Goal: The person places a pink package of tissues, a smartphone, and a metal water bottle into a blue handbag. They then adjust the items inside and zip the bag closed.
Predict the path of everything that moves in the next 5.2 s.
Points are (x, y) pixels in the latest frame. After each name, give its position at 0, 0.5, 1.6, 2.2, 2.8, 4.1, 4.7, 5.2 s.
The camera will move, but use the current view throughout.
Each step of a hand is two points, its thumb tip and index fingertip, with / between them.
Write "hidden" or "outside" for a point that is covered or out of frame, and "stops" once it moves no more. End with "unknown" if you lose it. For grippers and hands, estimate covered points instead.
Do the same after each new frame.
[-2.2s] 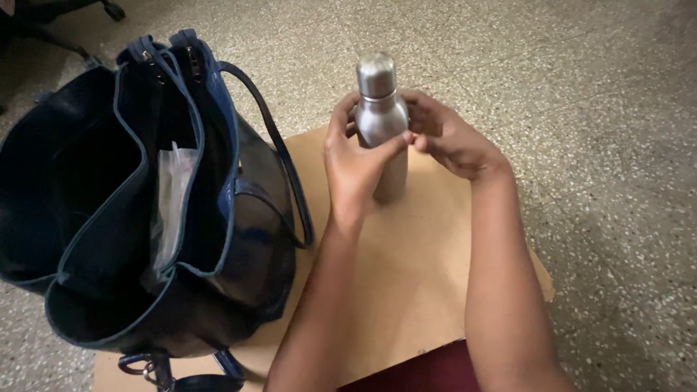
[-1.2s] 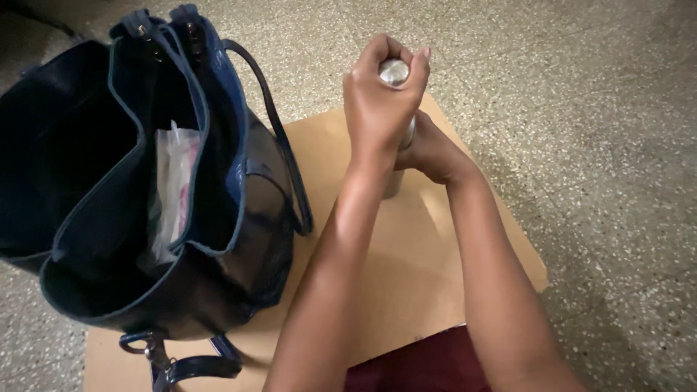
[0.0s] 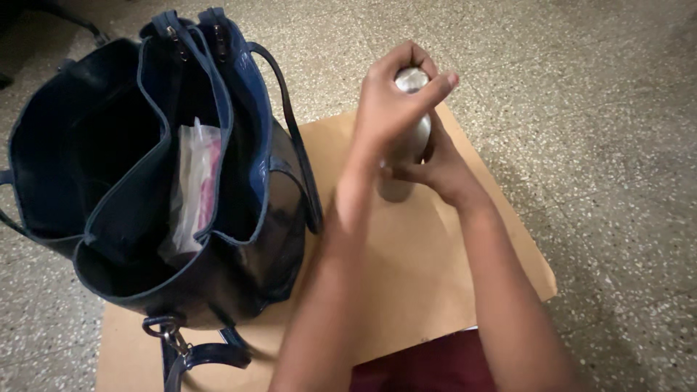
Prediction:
left hand: (455, 75)/(432, 76) (441, 79)/(410, 32) (428, 87)/(389, 43) (458, 82)/(442, 77) (465, 67)/(439, 81) (452, 80)/(427, 83) (449, 69)/(422, 71) (446, 69)/(422, 70)
right hand: (387, 170)/(410, 98) (367, 153)/(409, 98) (370, 158)/(411, 109) (374, 160)/(421, 91) (366, 159)/(402, 126) (364, 154)/(416, 99) (370, 146)/(420, 104) (368, 150)/(421, 98)

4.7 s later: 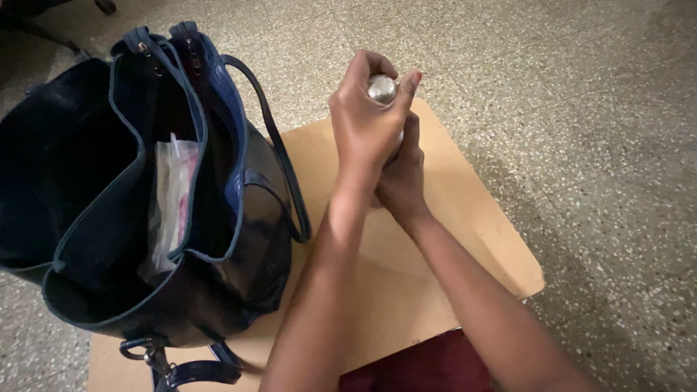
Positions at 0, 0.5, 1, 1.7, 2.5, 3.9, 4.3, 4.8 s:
steel water bottle: (381, 142) (380, 141) (379, 139) (367, 129) stops
blue leather handbag: (148, 196) (148, 196) (148, 196) (148, 196) (148, 196) (212, 210) (207, 201) (199, 199)
pink tissue pack in clear plastic: (172, 204) (172, 204) (172, 204) (172, 204) (172, 204) (172, 204) (172, 204) (203, 222)
left hand: (419, 73)/(393, 77) (415, 74)/(392, 76) (405, 102)/(375, 70) (358, 223)/(373, 194) outside (189, 158)/(126, 93) (113, 161)/(88, 112) (112, 152)/(85, 111)
right hand: (349, 153)/(396, 107) (346, 157)/(397, 102) (349, 162)/(394, 101) (419, 122)/(422, 116) (320, 130)/(314, 111) (211, 137)/(191, 87) (249, 124)/(226, 80) (192, 177)/(203, 142)

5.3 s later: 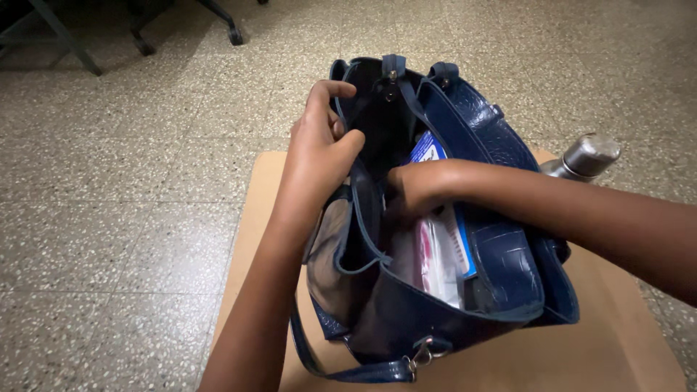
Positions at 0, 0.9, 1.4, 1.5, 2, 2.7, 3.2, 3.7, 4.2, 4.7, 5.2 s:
steel water bottle: (555, 182) (555, 182) (555, 182) (555, 182) (555, 182) (555, 182) (555, 182) (555, 182) (542, 189) stops
blue leather handbag: (433, 212) (432, 210) (434, 212) (434, 210) (436, 211) (436, 211) (433, 212) (412, 206) stops
pink tissue pack in clear plastic: (425, 253) (418, 250) (418, 250) (418, 250) (418, 250) (426, 267) (418, 247) stops
flat blue and white printed packet: (452, 212) (448, 215) (457, 229) (454, 221) (459, 228) (468, 248) (453, 205) stops
left hand: (351, 136)/(346, 94) (366, 153)/(364, 110) (366, 150)/(364, 109) (369, 150)/(365, 108) (370, 151)/(368, 109) (373, 155)/(372, 114) (373, 146)/(374, 120) (390, 159)/(388, 127) (406, 181)/(401, 138) (402, 157)/(392, 121) (373, 117)/(351, 83)
right hand: (401, 231)/(398, 204) (429, 179)/(414, 126) (443, 189)/(431, 158) (430, 133)/(430, 114) (410, 163)/(406, 140) (429, 198)/(410, 197) (449, 148)/(423, 125) (544, 134)/(592, 87) (535, 159)/(594, 114) (536, 166)/(570, 144) (539, 160)/(583, 150)

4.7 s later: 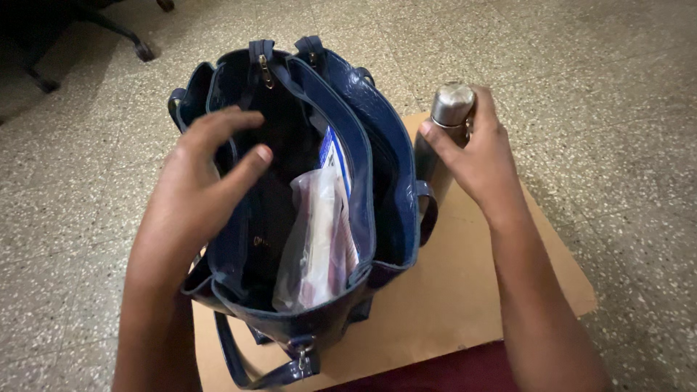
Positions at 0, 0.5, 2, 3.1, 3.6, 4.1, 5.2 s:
steel water bottle: (440, 150) (436, 145) (248, 113) (490, 86) (482, 124) (460, 121) (460, 121)
blue leather handbag: (305, 196) (310, 195) (305, 203) (306, 194) (309, 197) (309, 192) (321, 199)
flat blue and white printed packet: (338, 180) (338, 180) (338, 180) (338, 180) (338, 180) (338, 180) (360, 187)
left hand: (267, 152)/(255, 117) (237, 117)/(209, 85) (214, 151)/(206, 164) (234, 151)/(222, 159) (230, 146)/(223, 146) (210, 133)/(192, 126) (231, 147)/(223, 158)
right hand: (422, 127)/(452, 97) (423, 120)/(462, 101) (248, 92)/(268, 43) (501, 43)/(549, 16) (488, 92)/(528, 80) (441, 40)/(448, 29) (335, 168)/(322, 123)

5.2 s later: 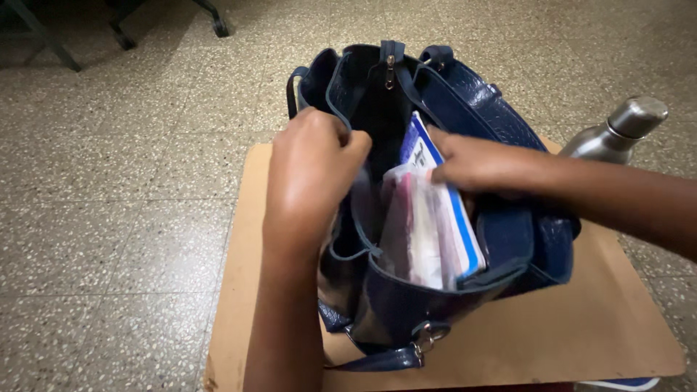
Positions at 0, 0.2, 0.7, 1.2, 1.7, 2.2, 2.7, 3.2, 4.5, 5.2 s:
blue leather handbag: (430, 201) (428, 199) (421, 201) (423, 201) (419, 202) (412, 201) (414, 197) (419, 201) (397, 190) (397, 190)
pink tissue pack in clear plastic: (416, 229) (416, 229) (416, 229) (404, 233) (391, 163) (393, 159) (391, 144) stops
flat blue and white printed packet: (444, 198) (426, 133) (421, 148) stops
left hand: (357, 135)/(341, 143) (353, 134)/(334, 145) (350, 138)/(328, 149) (351, 139)/(330, 149) (347, 127)/(330, 136) (354, 126)/(333, 137) (363, 152)/(342, 165) (363, 150)/(342, 160) (367, 126)/(349, 117) (382, 144)/(362, 121)
right hand: (426, 174)/(416, 129) (433, 120)/(428, 84) (415, 134)/(418, 87) (422, 221)/(423, 221) (401, 142)/(396, 135) (398, 155)/(361, 143) (414, 289)/(415, 269) (413, 287)/(415, 276) (599, 106)/(650, 73) (568, 128)/(606, 126)

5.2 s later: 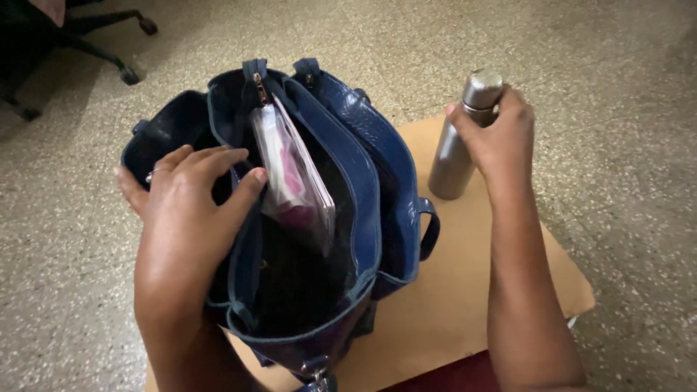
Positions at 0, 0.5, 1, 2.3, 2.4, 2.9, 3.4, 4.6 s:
steel water bottle: (463, 139) (471, 80) (269, 145) (284, 286) (280, 296) (281, 322) (272, 317) (272, 317)
blue leather handbag: (289, 218) (280, 215) (282, 221) (281, 238) (280, 239) (283, 237) (294, 228) (297, 208)
left hand: (261, 177)/(241, 158) (251, 204)/(229, 157) (255, 201)/(218, 159) (203, 197)/(170, 151) (205, 193)/(174, 149) (220, 197)/(209, 164) (154, 177)/(148, 161) (224, 157)/(231, 175)
right hand: (450, 108)/(482, 98) (478, 41)/(528, 4) (343, 74)/(349, 32) (310, 295)/(299, 256) (305, 309)/(284, 268) (332, 336)/(298, 303) (370, 102)/(364, 78) (319, 126)/(312, 101)

